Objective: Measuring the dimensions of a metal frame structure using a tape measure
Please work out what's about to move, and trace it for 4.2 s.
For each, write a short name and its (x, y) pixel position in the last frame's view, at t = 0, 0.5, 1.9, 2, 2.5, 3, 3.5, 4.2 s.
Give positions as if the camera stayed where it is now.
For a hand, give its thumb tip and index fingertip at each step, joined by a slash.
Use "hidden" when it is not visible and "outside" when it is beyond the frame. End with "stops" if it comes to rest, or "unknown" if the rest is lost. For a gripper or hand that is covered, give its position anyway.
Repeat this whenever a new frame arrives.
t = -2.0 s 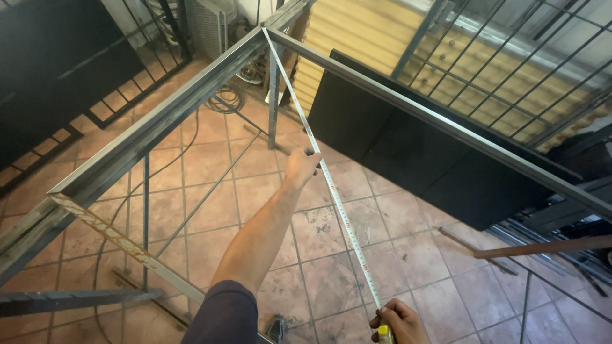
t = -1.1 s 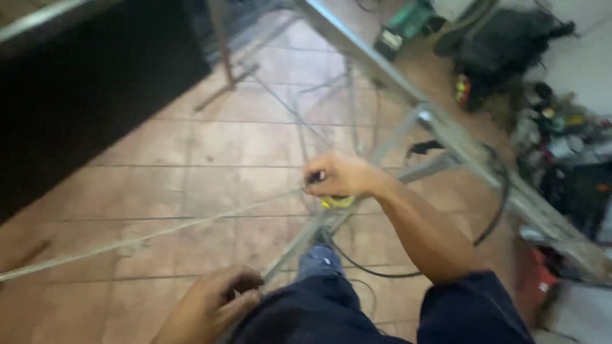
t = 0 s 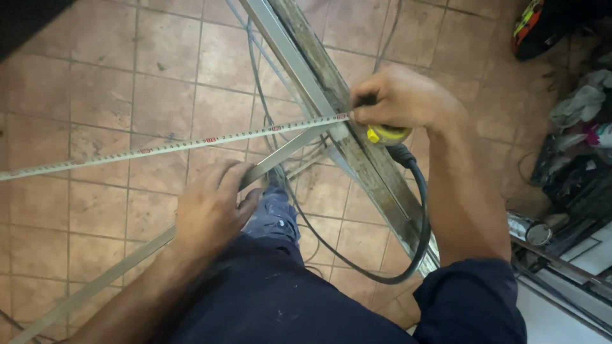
yellow tape measure: (386, 134) (386, 133) (183, 303) outside outside outside outside outside
left hand: (258, 188)/(252, 165) (256, 188)/(251, 166) outside outside outside outside outside outside
right hand: (356, 119)/(355, 114) (357, 119)/(356, 116) (144, 278)/(154, 278) (116, 314)/(124, 307) outside outside outside outside

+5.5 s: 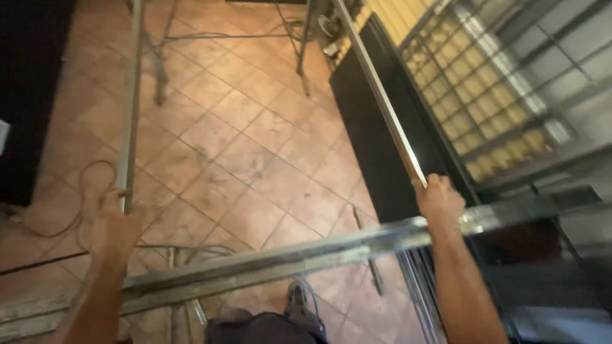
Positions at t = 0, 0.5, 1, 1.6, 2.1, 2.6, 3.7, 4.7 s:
yellow tape measure: hidden (426, 187) (422, 182) (422, 188) (421, 187) (359, 205) (222, 326) (258, 322)
rectangular metal tube frame: (131, 105) (129, 63) (127, 52) (121, 47) (118, 54) (35, 159) stops
left hand: (144, 206)/(130, 200) (133, 209)/(114, 212) (133, 222)/(116, 223) (124, 220)/(110, 224) (121, 213)/(110, 219) (246, 202)/(248, 205) (204, 331)/(201, 324) (240, 326)/(235, 310)
right hand: (414, 186)/(429, 192) (398, 165)/(412, 173) (399, 155)/(412, 161) (397, 163)/(411, 168) (397, 164)/(409, 167) (346, 180)/(341, 159) (216, 339)/(217, 294) (257, 284)/(253, 295)

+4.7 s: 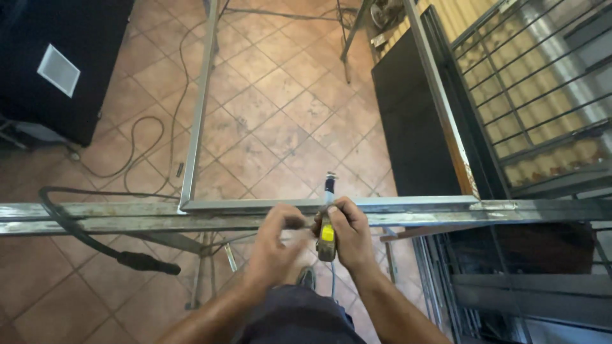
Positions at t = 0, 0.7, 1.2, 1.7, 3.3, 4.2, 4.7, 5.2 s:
yellow tape measure: (327, 240) (235, 288) (232, 270) (250, 217) (213, 266) (217, 280) (218, 279) (225, 260)
left hand: (315, 237)/(313, 223) (245, 257)/(258, 265) unknown
right hand: (329, 209)/(325, 218) (298, 178)/(296, 180) (280, 163)/(277, 163) (299, 95)/(297, 98) (345, 72)/(336, 73) (342, 53)/(332, 54) (329, 49)/(327, 52) (308, 73)/(307, 76)

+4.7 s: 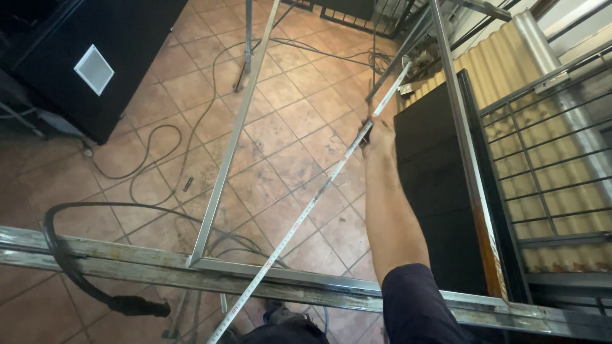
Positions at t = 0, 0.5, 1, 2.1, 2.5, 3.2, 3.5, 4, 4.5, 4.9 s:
yellow tape measure: (212, 341) (227, 330) (264, 292) (287, 251) (343, 161) (352, 155) (306, 192) (234, 253) outside outside
right hand: (372, 115)/(369, 117) (350, 139)/(348, 142) (292, 248)/(292, 254) (368, 113)/(366, 118) (385, 82)/(380, 83) (380, 98)/(376, 98) (348, 129)/(341, 131) (307, 113)/(309, 113) outside outside

